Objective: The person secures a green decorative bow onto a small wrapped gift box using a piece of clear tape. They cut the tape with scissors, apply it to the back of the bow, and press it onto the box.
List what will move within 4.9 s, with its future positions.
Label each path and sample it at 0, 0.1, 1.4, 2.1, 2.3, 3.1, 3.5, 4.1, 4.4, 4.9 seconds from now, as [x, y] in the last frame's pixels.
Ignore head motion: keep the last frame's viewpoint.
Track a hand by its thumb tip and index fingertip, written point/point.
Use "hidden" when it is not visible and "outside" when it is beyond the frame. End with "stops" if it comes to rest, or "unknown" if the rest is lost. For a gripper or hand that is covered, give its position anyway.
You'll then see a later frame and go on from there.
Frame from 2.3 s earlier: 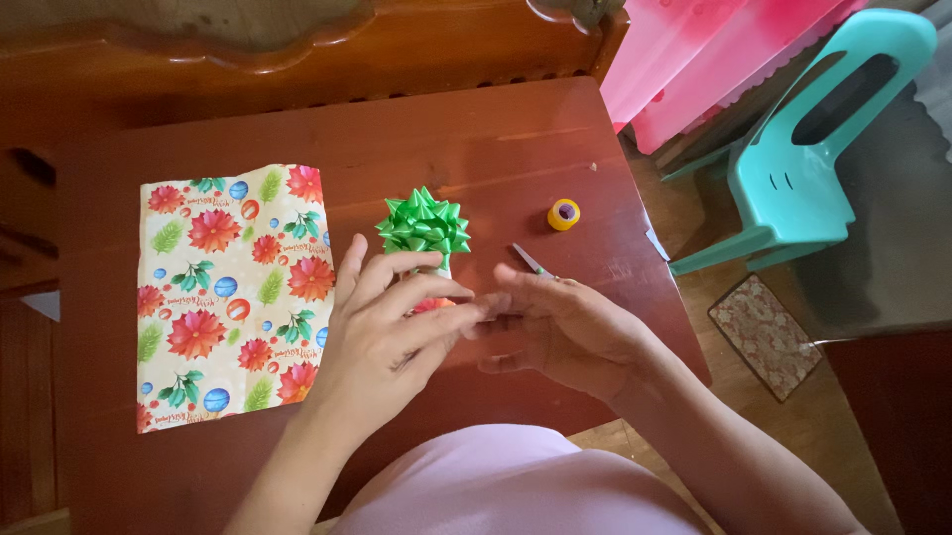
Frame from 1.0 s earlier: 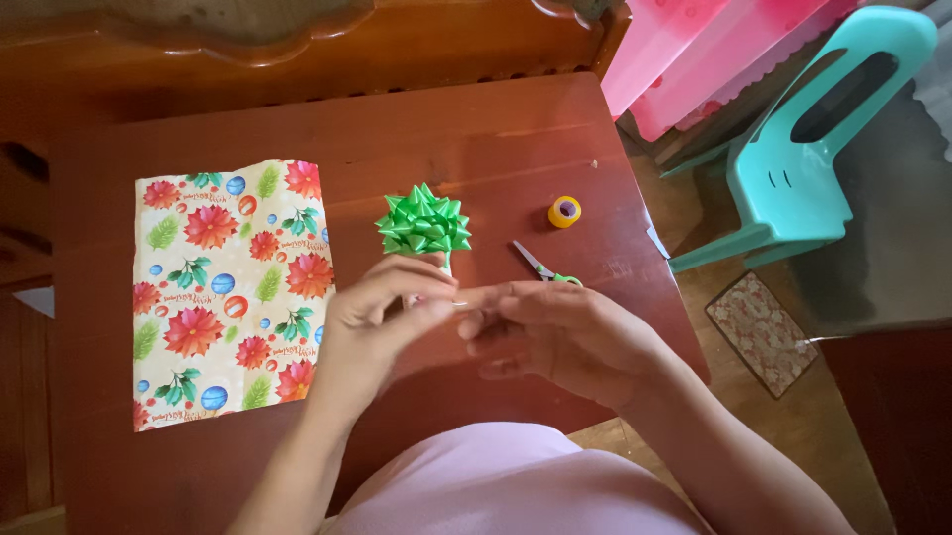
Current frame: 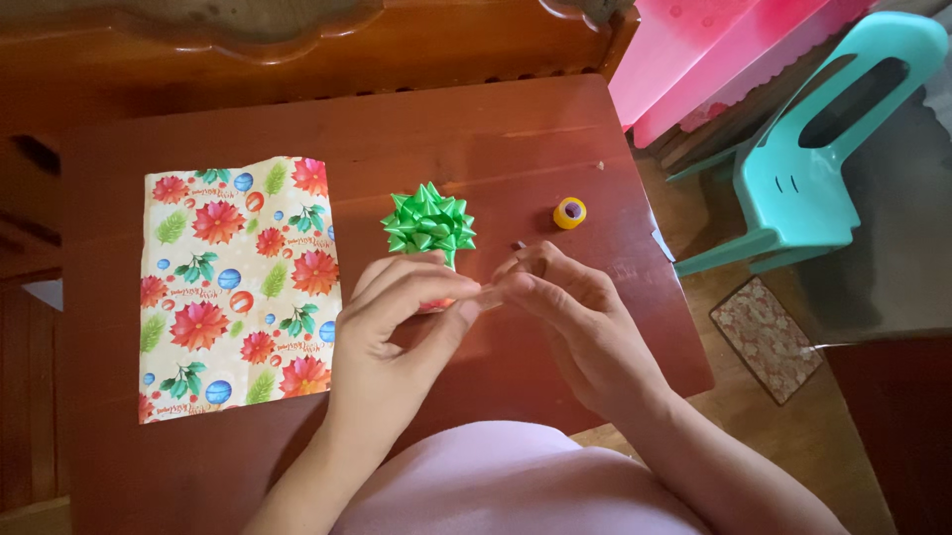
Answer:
piece of clear tape: [488, 296] [489, 297] [491, 314] [481, 283] [488, 286] [489, 292] [490, 300] [481, 313] [487, 309] [489, 315]
left hand: [472, 307]/[470, 288] [475, 309]/[474, 291] [492, 359]/[487, 310] [470, 308]/[463, 277] [476, 314]/[470, 279] [465, 310]/[472, 287] [470, 306]/[475, 286] [464, 313]/[467, 290] [468, 316]/[467, 291] [469, 323]/[473, 291]
right hand: [523, 282]/[505, 287] [525, 286]/[505, 289] [513, 308]/[505, 291] [542, 292]/[520, 289] [530, 296]/[521, 288] [501, 317]/[509, 292] [502, 328]/[509, 307] [491, 330]/[495, 312] [510, 321]/[517, 306] [513, 335]/[507, 317]

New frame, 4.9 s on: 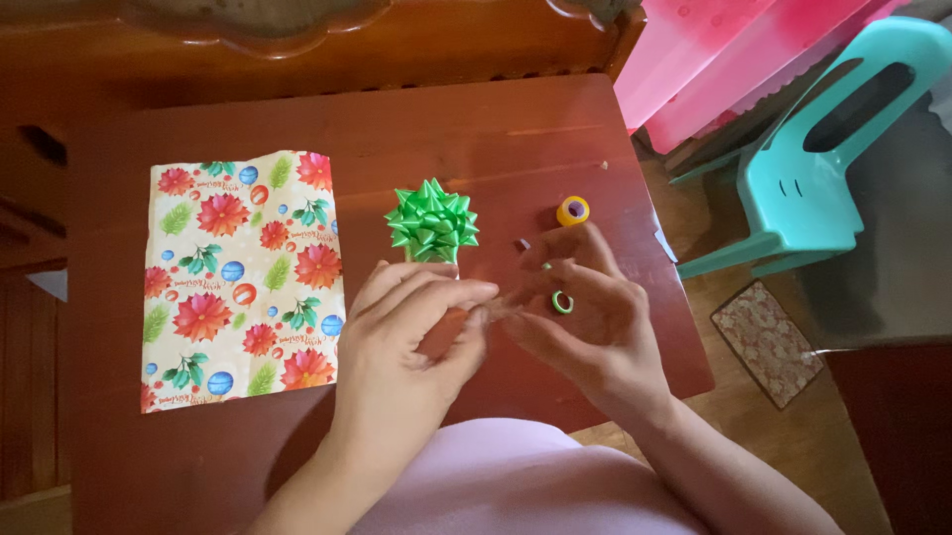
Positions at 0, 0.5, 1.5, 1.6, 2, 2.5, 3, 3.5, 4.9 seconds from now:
piece of clear tape: [494, 311] [486, 306] [493, 302] [495, 299] [506, 288] [524, 261] [515, 278] [498, 284] [497, 299]
left hand: [475, 318]/[479, 286] [472, 300]/[475, 278] [487, 329]/[481, 266] [488, 335]/[488, 269] [480, 319]/[429, 197] [430, 285]/[417, 232] [482, 300]/[500, 287] [478, 303]/[478, 289] [477, 303]/[484, 294]
right hand: [518, 330]/[513, 312] [484, 342]/[493, 327] [527, 295]/[516, 263] [516, 287]/[505, 272] [532, 271]/[529, 267] [559, 237]/[553, 246] [540, 256]/[532, 266] [523, 294]/[516, 267] [512, 307]/[506, 291]

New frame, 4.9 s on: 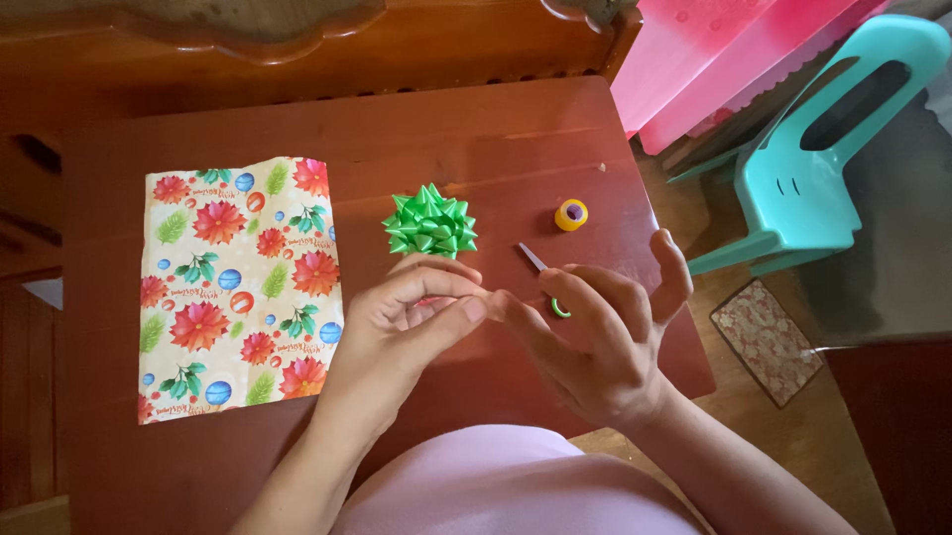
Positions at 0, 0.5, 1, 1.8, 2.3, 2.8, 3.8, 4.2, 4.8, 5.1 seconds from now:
piece of clear tape: [492, 305] [465, 287] [482, 292] [492, 294] [525, 276] [512, 294] [502, 268] [490, 276] [489, 282] [486, 283]
green ribbon bow: [430, 224] [430, 224] [430, 224] [430, 224] [430, 224] [437, 207] [459, 258] [474, 274] stops
left hand: [473, 309]/[480, 300] [449, 287]/[455, 286] [465, 294]/[464, 289] [478, 300]/[478, 292] [437, 248]/[428, 227] [444, 243]/[425, 213] [444, 263]/[457, 249] [458, 278]/[473, 266] [458, 280]/[469, 268] [458, 282]/[465, 275]
right hand: [507, 313]/[501, 297] [566, 311]/[565, 268] [500, 303]/[491, 293] [512, 302]/[508, 298] [538, 280]/[537, 284] [527, 292]/[527, 298] [515, 281]/[519, 267] [503, 289]/[504, 276] [502, 306]/[497, 285] [503, 316]/[494, 285]

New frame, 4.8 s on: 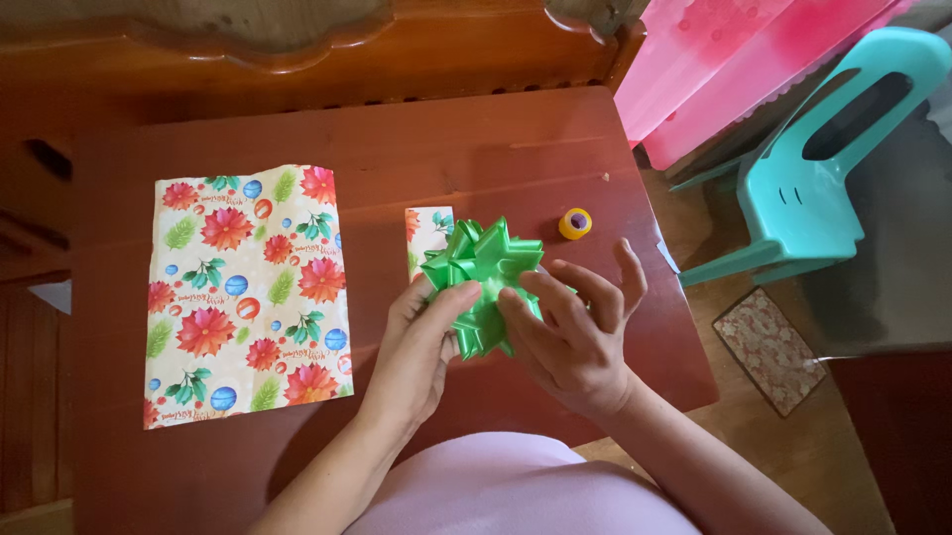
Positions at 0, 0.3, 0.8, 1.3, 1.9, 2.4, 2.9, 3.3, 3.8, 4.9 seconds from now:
piece of clear tape: [495, 291] [492, 292] [481, 281] [477, 285] [440, 268] [485, 295] [491, 298] [486, 300] [486, 301] [476, 284]
green ribbon bow: [482, 284] [483, 287] [469, 273] [464, 278] [432, 263] [475, 284] [485, 288] [473, 287] [474, 291] [465, 278]
left hand: [465, 289]/[475, 277] [464, 291]/[471, 284] [481, 291]/[467, 251] [467, 283]/[429, 250] [429, 264]/[392, 233] [476, 295]/[424, 226] [476, 311]/[446, 226] [476, 309]/[440, 235] [475, 315]/[445, 237] [462, 285]/[398, 222]
right hand: [507, 315]/[503, 295] [509, 325]/[500, 295] [481, 339]/[498, 287] [480, 345]/[491, 295] [498, 345]/[491, 311] [496, 281]/[504, 226] [511, 277]/[513, 241] [514, 272]/[499, 247] [512, 300]/[495, 254] [514, 290]/[512, 232]

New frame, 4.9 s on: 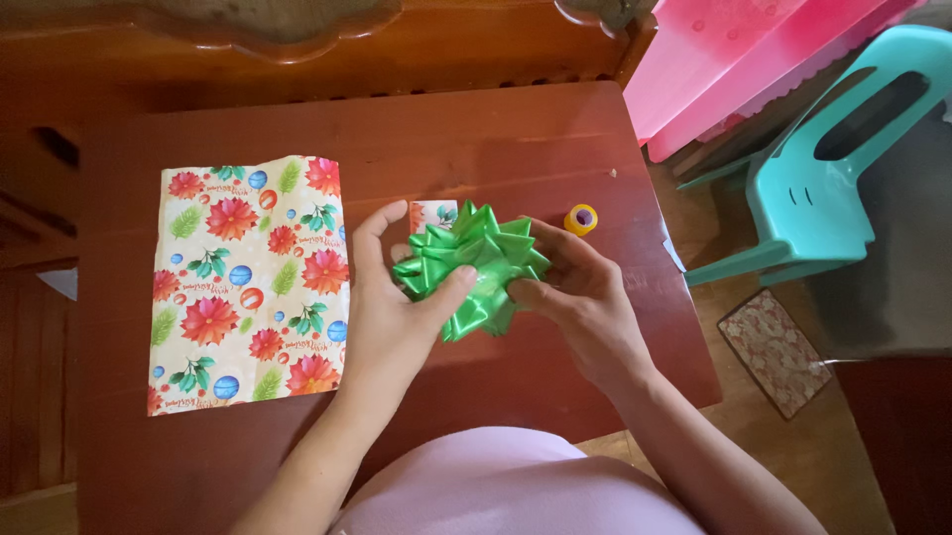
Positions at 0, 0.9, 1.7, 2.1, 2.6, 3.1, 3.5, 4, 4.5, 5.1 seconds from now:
piece of clear tape: [482, 278] [478, 245] hidden hidden hidden hidden hidden hidden hidden hidden
green ribbon bow: [472, 270] [481, 242] [447, 175] [407, 199] [412, 220] [418, 213] [442, 232] stops
small wrapped gift box: [434, 254] [434, 254] [434, 254] [434, 254] [437, 265] [455, 287] stops
left hand: [468, 278]/[404, 214] [421, 248]/[405, 225] [402, 173]/[378, 145] [360, 206]/[366, 186] [366, 222]/[380, 225] [382, 225]/[384, 216] [420, 237]/[410, 225] [423, 237]/[410, 227] [420, 237]/[404, 231] [426, 241]/[394, 234]
right hand: [520, 284]/[518, 225] [517, 254]/[509, 247] [520, 186]/[517, 167] [479, 243]/[492, 230] [416, 282]/[468, 242] [470, 238]/[482, 223] [467, 221]/[470, 202] [451, 232]/[460, 207] [452, 236]/[457, 210] [455, 233]/[466, 227]

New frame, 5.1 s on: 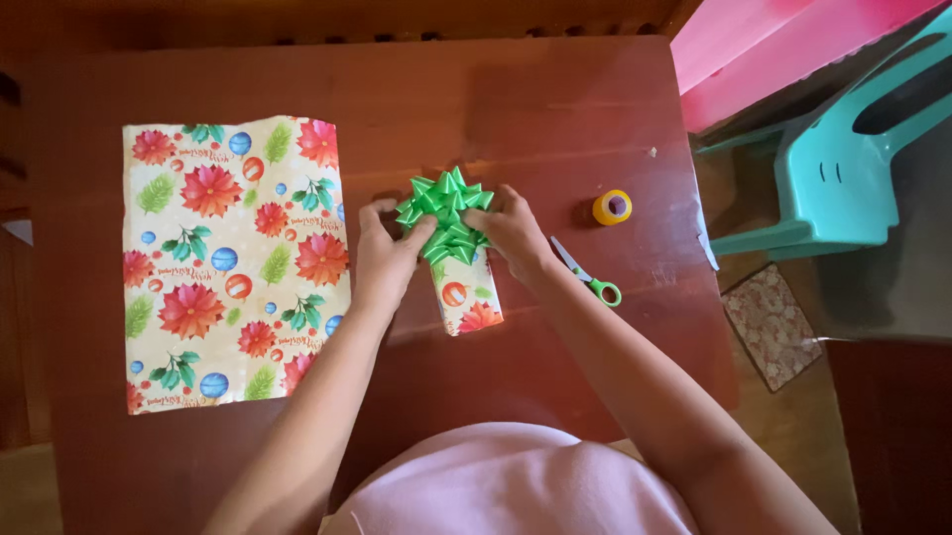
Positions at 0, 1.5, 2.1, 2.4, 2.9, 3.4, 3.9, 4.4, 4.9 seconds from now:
green ribbon bow: [445, 215] [493, 228] [459, 205] [452, 193] [407, 175] [508, 166] [523, 161] [477, 208] [495, 176]
small wrapped gift box: [463, 273] [493, 275] [529, 235] [521, 233] [467, 239] [511, 258] [492, 257] [488, 241] [477, 259]
left hand: [431, 220]/[395, 207] [525, 325]/[492, 282] [523, 374]/[483, 241] [493, 338]/[463, 227] [401, 241]/[433, 199] [406, 246]/[408, 203] [453, 249]/[449, 214] [476, 252]/[390, 144] [502, 271]/[367, 135]
right hand: [464, 212]/[476, 204] [509, 317]/[496, 214] [474, 310]/[594, 261] [469, 295]/[571, 261] [450, 307]/[505, 195] [569, 253]/[471, 224] [537, 259]/[514, 212] [503, 278]/[520, 188] [512, 266]/[495, 204]

